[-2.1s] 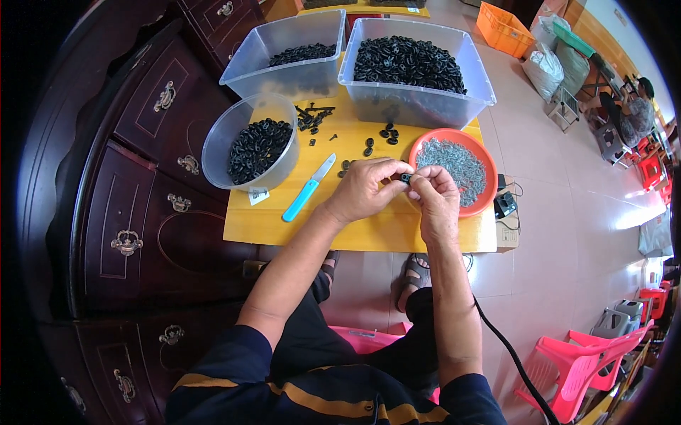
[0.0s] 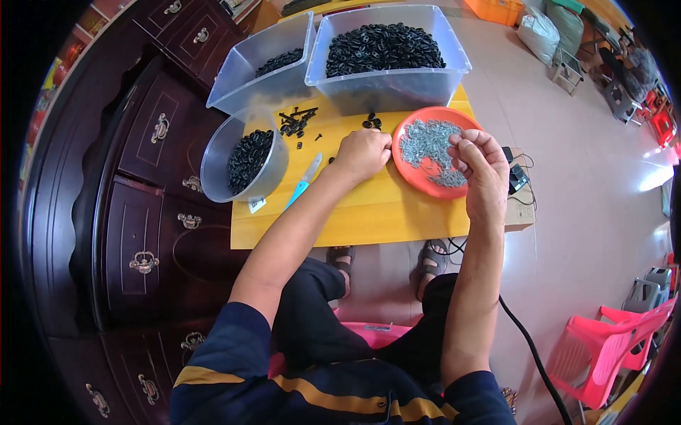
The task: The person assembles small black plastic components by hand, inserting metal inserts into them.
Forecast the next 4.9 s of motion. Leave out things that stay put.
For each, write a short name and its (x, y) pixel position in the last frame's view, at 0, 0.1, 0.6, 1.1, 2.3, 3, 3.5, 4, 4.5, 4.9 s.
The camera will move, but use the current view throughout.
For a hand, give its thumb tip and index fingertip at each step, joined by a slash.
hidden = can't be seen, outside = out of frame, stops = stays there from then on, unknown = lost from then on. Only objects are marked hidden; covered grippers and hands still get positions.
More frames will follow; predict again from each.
black oval plastic shell: (454, 139) (452, 140) (452, 133) hidden (492, 135) (491, 135) (488, 134) stops
left hand: (389, 151)/(386, 149) (387, 153)/(382, 151) (412, 126)/(411, 128) (460, 132)/(464, 132) (433, 157)/(428, 159) (428, 162)/(430, 161) stops
right hand: (466, 140)/(464, 134) (463, 140)/(462, 134) (459, 136)/(452, 134) (477, 133)/(464, 135) (503, 135)/(499, 128) (502, 133)/(497, 127) (500, 133)/(495, 127) stops

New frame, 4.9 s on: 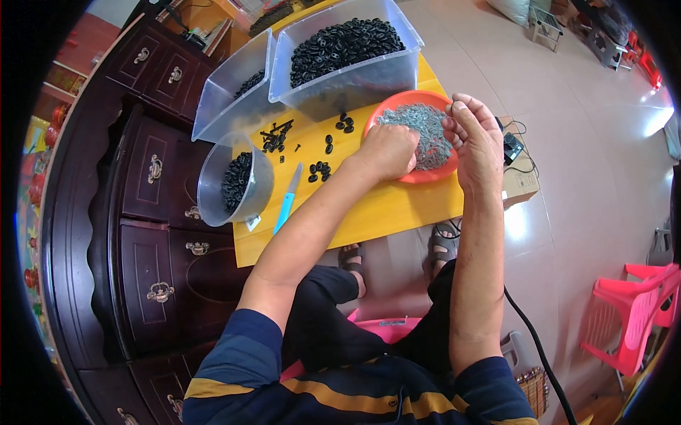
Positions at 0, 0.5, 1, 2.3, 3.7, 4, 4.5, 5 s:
black oval plastic shell: (450, 107) (384, 133) (359, 159) (375, 145) (372, 149) (355, 160) (352, 165) (356, 159)
left hand: (408, 153)/(407, 147) (351, 155)/(349, 154) (340, 162)/(333, 146) (312, 173)/(312, 164) (313, 158)/(310, 158) (316, 158)/(315, 151) (334, 175)/(333, 157) (330, 168)/(332, 159)
right hand: (460, 103)/(456, 98) (388, 137)/(383, 128) (361, 160)/(359, 153) (378, 146)/(377, 137) (374, 149)/(373, 142) (359, 161)/(358, 153) (355, 165)/(354, 158) (359, 161)/(358, 152)

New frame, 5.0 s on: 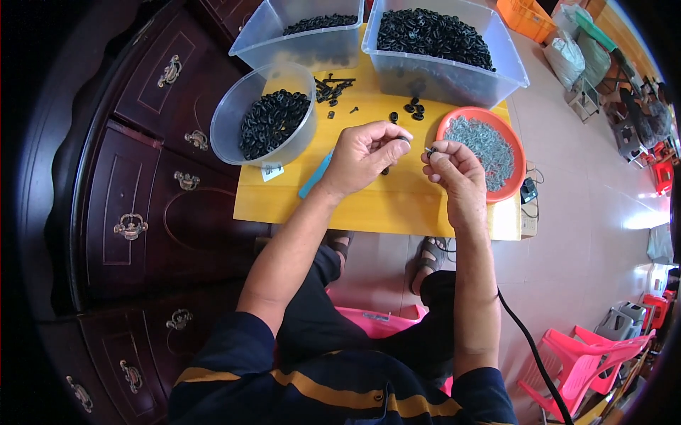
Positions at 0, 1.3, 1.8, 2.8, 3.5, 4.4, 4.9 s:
black oval plastic shell: (431, 152) (432, 155) (438, 150) (456, 145) (426, 156) (423, 157) (417, 159)
black oval plastic cap: (402, 140) (411, 146) (407, 140) (450, 193) (408, 146) (414, 154) (414, 157)
left hand: (405, 150)/(408, 141) (411, 156)/(416, 139) (408, 146)/(410, 136) (445, 201)/(456, 193) (408, 156)/(415, 137) (414, 163)/(422, 144) (413, 166)/(424, 150)
right hand: (435, 156)/(435, 146) (436, 156)/(435, 147) (442, 153)/(440, 145) (460, 150)/(460, 142) (429, 158)/(429, 149) (427, 162)/(425, 152) (424, 163)/(420, 159)

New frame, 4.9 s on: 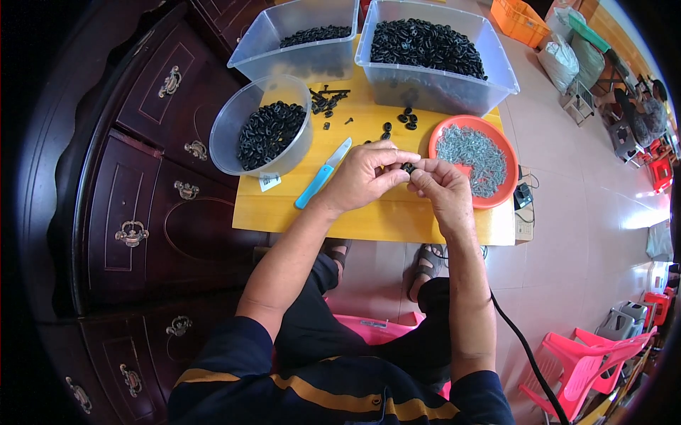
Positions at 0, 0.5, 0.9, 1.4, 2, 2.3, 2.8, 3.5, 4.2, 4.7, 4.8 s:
left hand: (405, 176)/(416, 159) (409, 173)/(412, 145) (411, 178)/(413, 158) (410, 176)/(412, 160) (410, 174)/(412, 160) (408, 172)/(411, 157) (406, 172)/(410, 158) (344, 87)/(343, 86) (377, 152)/(369, 147) (384, 153)/(381, 146) (398, 153)/(396, 150)
right hand: (416, 173)/(413, 169) (416, 164)/(408, 166) (426, 162)/(416, 166) (418, 164)/(408, 167) (418, 164)/(408, 167) (418, 162)/(408, 165) (419, 161)/(409, 167) (440, 156)/(434, 153) (434, 156)/(428, 156) (420, 162)/(417, 160) (417, 162)/(415, 158)

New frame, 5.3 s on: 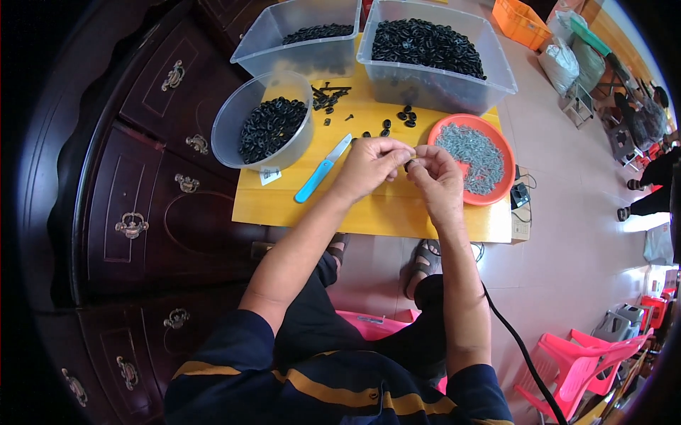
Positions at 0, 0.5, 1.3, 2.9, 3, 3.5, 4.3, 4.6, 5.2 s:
black oval plastic shell: hidden hidden (484, 150) (435, 165) (434, 165) hidden hidden hidden hidden
left hand: (409, 152)/(411, 153) (404, 144)/(402, 143) (463, 152)/(464, 152) (425, 157)/(423, 159) (425, 156)/(423, 158) (431, 160)/(435, 157) (429, 158)/(427, 160) (426, 161)/(425, 163) (420, 163)/(417, 165)
right hand: (412, 162)/(413, 155) (393, 187)/(391, 181) (487, 152)/(483, 151) (443, 165)/(436, 161) (440, 166)/(434, 162) (445, 157)/(437, 163) (440, 157)/(436, 164) (440, 160)/(435, 167) (434, 161)/(430, 167)

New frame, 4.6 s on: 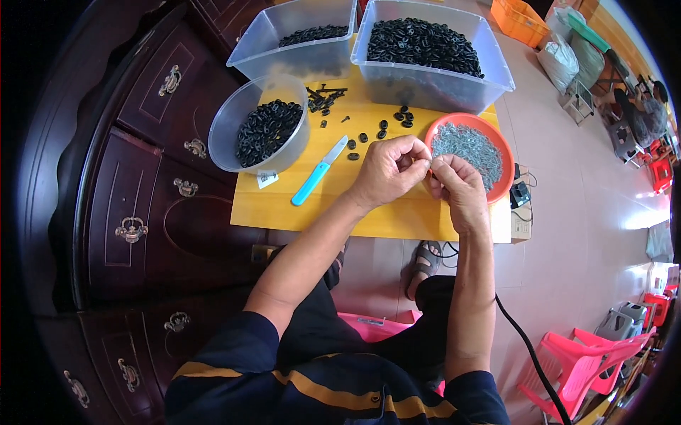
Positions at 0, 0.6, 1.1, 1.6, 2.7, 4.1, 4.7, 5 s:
black oval plastic shell: hidden hidden (431, 170) (433, 170) (428, 158) (468, 149) (445, 151) (448, 152)
black oval plastic cap: hidden hidden hidden hidden hidden (399, 185) (444, 195) (444, 196)
left hand: (424, 162)/(422, 164) (418, 164)/(415, 166) (424, 160)/(424, 163) (426, 159)/(427, 157) (421, 152)/(421, 152) (396, 188)/(393, 182) (441, 196)/(444, 190) (444, 199)/(449, 191)
right hand: (438, 161)/(433, 168) (431, 161)/(428, 168) (437, 158)/(430, 162) (439, 159)/(431, 161) (432, 160)/(437, 147) (472, 150)/(478, 146) (449, 153)/(452, 148) (451, 154)/(453, 150)

